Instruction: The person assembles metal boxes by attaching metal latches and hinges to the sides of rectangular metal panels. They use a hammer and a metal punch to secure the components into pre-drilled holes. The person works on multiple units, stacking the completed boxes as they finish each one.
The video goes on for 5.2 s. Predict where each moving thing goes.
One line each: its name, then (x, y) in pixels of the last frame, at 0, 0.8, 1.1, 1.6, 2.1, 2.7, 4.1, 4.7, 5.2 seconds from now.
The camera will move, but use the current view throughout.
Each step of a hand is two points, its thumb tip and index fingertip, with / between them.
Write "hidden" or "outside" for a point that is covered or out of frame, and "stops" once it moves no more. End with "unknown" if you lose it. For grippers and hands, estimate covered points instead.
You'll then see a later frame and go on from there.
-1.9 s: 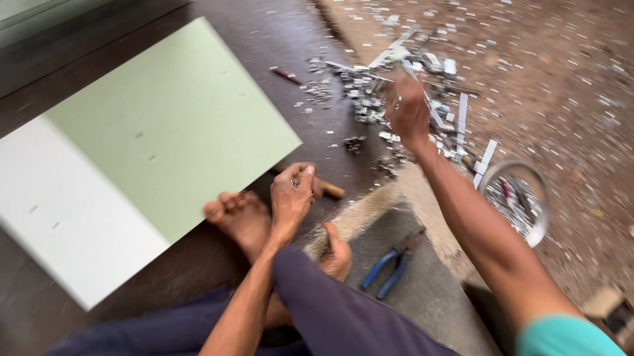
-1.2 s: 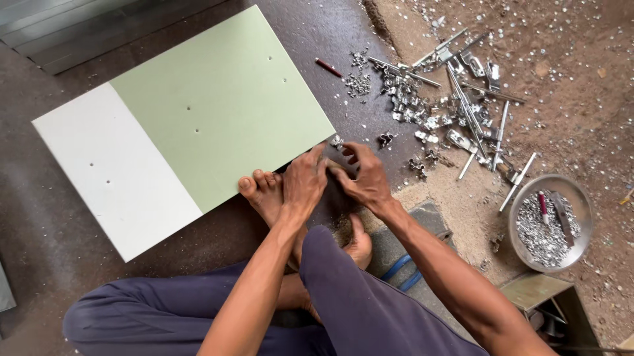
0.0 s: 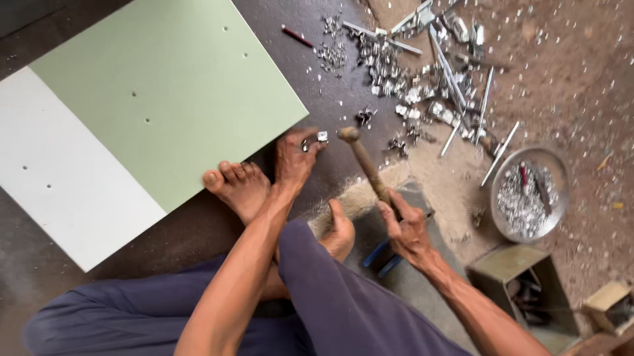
wooden-handled hammer: (369, 170) (369, 193) stops
steel latch rod with hasp: hidden (468, 59) (364, 108) (250, 114) (229, 133) (245, 218) (206, 164) (210, 164) (217, 164)
small steel guide bracket: hidden (142, 166) (132, 174) (148, 176) (188, 192) (242, 236) (210, 180) (212, 180) (224, 178)
small steel guide bracket: hidden (182, 158) (182, 158) (182, 158) (182, 158) (199, 168) (196, 153) (202, 155) (197, 131)
small steel latch catch: hidden (160, 150) (160, 150) (160, 150) (160, 150) (160, 150) (185, 199) hidden hidden
left hand: (318, 140)/(316, 127) (188, 152)/(172, 136) (308, 145)/(309, 116) (164, 179)/(160, 161) (188, 178)/(194, 174) (194, 164)/(209, 177) (208, 191)/(202, 181) (207, 186)/(202, 181) (199, 133)/(182, 130)
right hand: (378, 202)/(380, 188) (477, 70)/(480, 83) (396, 95)/(389, 92) (263, 151)/(267, 161) (253, 163)/(253, 172) (264, 206)/(283, 217) (231, 161)/(222, 148) (241, 166)/(222, 154) (244, 168)/(223, 155)

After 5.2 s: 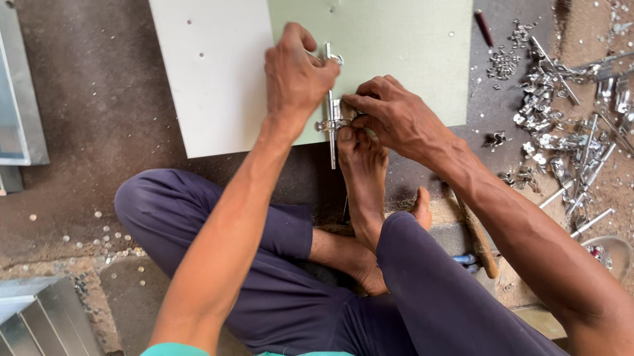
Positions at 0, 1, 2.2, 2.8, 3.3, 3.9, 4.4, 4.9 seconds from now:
steel latch rod with hasp: (331, 106) (329, 104) (324, 105) (328, 107) (328, 110) (331, 101) (313, 107) (326, 103)
small steel guide bracket: (333, 60) (320, 60) (307, 62) (312, 63) (307, 65) (314, 57) stops
small steel latch catch: hidden (346, 113) (346, 113) (346, 113) (346, 113) (346, 113) (346, 113) (359, 107)
dark red marking pen: (483, 28) (372, 118) (324, 130) (346, 56) (327, 63) (393, 106) (390, 108) (377, 121)
left hand: (330, 62)/(314, 49) (331, 112)/(322, 46) (329, 108)/(319, 47) (331, 112)/(324, 46) (327, 106)/(326, 49) (337, 101)/(316, 44) (302, 108)/(297, 95) (355, 126)/(354, 105)
right hand: (358, 125)/(345, 100) (368, 120)/(370, 108) (323, 136)/(320, 125) (342, 60)/(339, 52) (325, 70)/(318, 59) (399, 105)/(387, 106) (377, 112)/(373, 106) (373, 125)/(373, 114)

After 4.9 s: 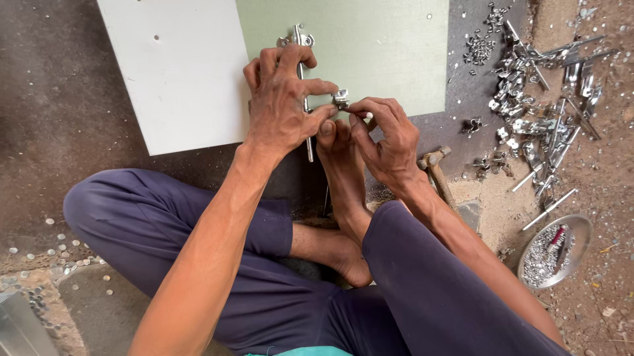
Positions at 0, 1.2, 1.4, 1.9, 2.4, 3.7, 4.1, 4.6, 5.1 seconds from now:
green and white metal panel: (277, 44) (277, 44) (277, 44) (277, 44) (304, 37) (307, 43) stops
wooden-handled hammer: (440, 182) (440, 182) (440, 182) (440, 182) (440, 182) (430, 197) (414, 149) (375, 148) (384, 150)
steel latch rod with hasp: (304, 94) (310, 89) (289, 170) (309, 204) stops
small steel guide bracket: hidden hidden (240, 172) (282, 165) stops
small steel guide bracket: (297, 42) (313, 59) (309, 157) (320, 155) (320, 155) hidden hidden hidden hidden
small steel latch catch: (340, 99) (351, 101) (348, 92) (441, 118) hidden hidden (432, 101) stops
dark red marking pen: (359, 113) (383, 141) (393, 135) (413, 122) hidden hidden hidden hidden hidden
flat-headed metal punch: (327, 200) (327, 200) (327, 200) (327, 200) (327, 200) (256, 94) (276, 76) (316, 96) (319, 70)
left hand: (335, 118)/(334, 96) (310, 96)/(313, 49) (287, 183)/(304, 151) (250, 139)/(265, 146) (232, 105)/(249, 107) (241, 87)/(243, 82) (292, 95)/(280, 62) (321, 99)/(325, 82) (324, 90)/(321, 80)
right hand: (354, 117)/(354, 106) (383, 137)/(390, 128) (355, 111)/(360, 97) (445, 129)/(452, 119) (466, 78)/(459, 84) (440, 229)/(438, 215) (421, 199)/(429, 173) (393, 192)/(394, 164) (414, 204)/(411, 188)

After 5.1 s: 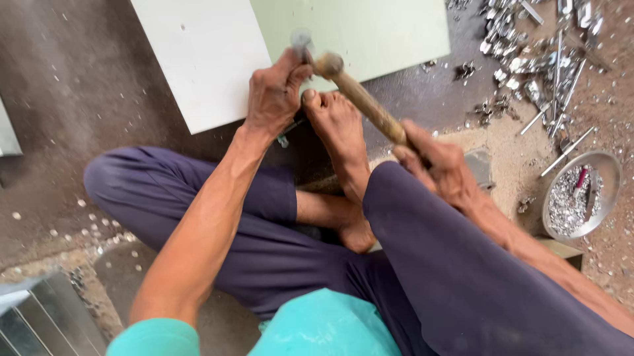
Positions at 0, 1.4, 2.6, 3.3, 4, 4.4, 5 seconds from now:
green and white metal panel: (287, 35) (287, 35) (287, 35) (287, 35) (287, 35) (287, 35) (275, 6)
wooden-handled hammer: (369, 107) (382, 102) (431, 97) (521, 79) (494, 95) (470, 81) (474, 16)
flat-headed metal punch: (302, 47) (316, 59) (356, 20) (364, 23) (371, 42) (370, 43) (124, 69)
left hand: (311, 66)/(308, 58) (321, 66)/(321, 60) (359, 39)/(359, 35) (366, 45)/(364, 35) (369, 60)/(365, 47) (368, 55)/(365, 47) (119, 55)/(123, 54)
right hand: (406, 155)/(403, 142) (411, 152)/(406, 131) (442, 153)/(442, 131) (478, 135)/(477, 112) (489, 159)/(499, 123) (486, 146)/(487, 118) (447, 30)/(464, 34)

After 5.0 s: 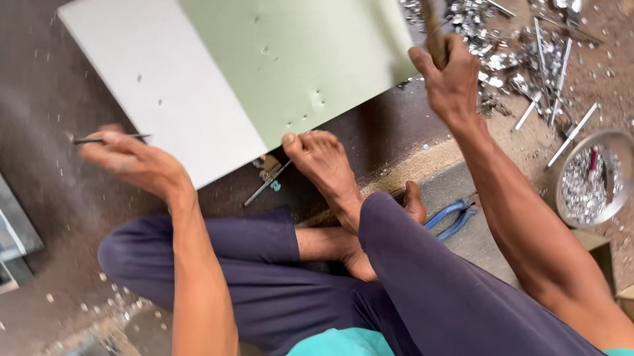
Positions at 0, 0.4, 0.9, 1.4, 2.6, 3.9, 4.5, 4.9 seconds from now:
green and white metal panel: (238, 59) (228, 78) stops
wooden-handled hammer: (434, 32) (378, 77) (307, 108) (313, 93) (387, 70) (384, 170) stops
steel latch rod with hasp: (267, 182) (267, 182) (267, 182) (267, 182) (267, 182) (289, 182) (269, 184) (272, 190)
flat-headed metal punch: (109, 138) (123, 133) (228, 59) (261, 65) (281, 53) hidden hidden hidden
left hand: (107, 124)/(112, 120) (124, 138)/(129, 122) (241, 68)/(239, 56) (267, 80)/(262, 65) (292, 70)/(287, 64) (283, 214)/(288, 185) (253, 205)/(247, 182) (246, 215)/(250, 200)
right hand: (410, 49)/(429, 49) (399, 131)/(397, 125) (341, 149)/(341, 135) (361, 146)/(355, 135) (399, 137)/(394, 133) (444, 46)/(447, 39) (424, 60)/(426, 54) (440, 77)/(440, 76)

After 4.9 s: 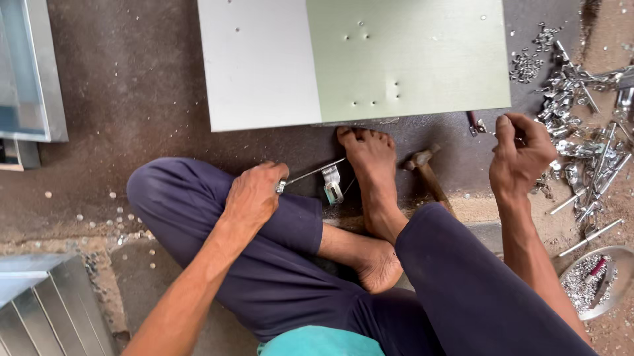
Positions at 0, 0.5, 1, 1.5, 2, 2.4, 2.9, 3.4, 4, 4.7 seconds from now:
green and white metal panel: (352, 42) (352, 42) (352, 42) (352, 42) (352, 42) (352, 42) (352, 42) (352, 42) (352, 42) outside
steel latch rod with hasp: (315, 171) (316, 189) stops
small steel guide bracket: (280, 186) (326, 160) (359, 144) (317, 146) (296, 143) (305, 152) (342, 162) (364, 118) (367, 98) hidden
left hand: (278, 187)/(287, 174) (321, 174)/(326, 143) (359, 162)/(357, 130) (321, 163)/(317, 145) (297, 158)/(296, 149) (300, 171)/(300, 160) (334, 179)/(340, 164) (352, 113)/(352, 109) (353, 96)/(350, 95) (501, 291)/(506, 264)
right hand: (509, 121)/(509, 119) (403, 166)/(401, 162) (368, 161)/(368, 148) (383, 148)/(380, 138) (332, 140)/(329, 127) (332, 148)/(331, 145) (351, 164)/(352, 155) (379, 121)/(382, 112) (381, 97)/(380, 74) (567, 123)/(605, 142)

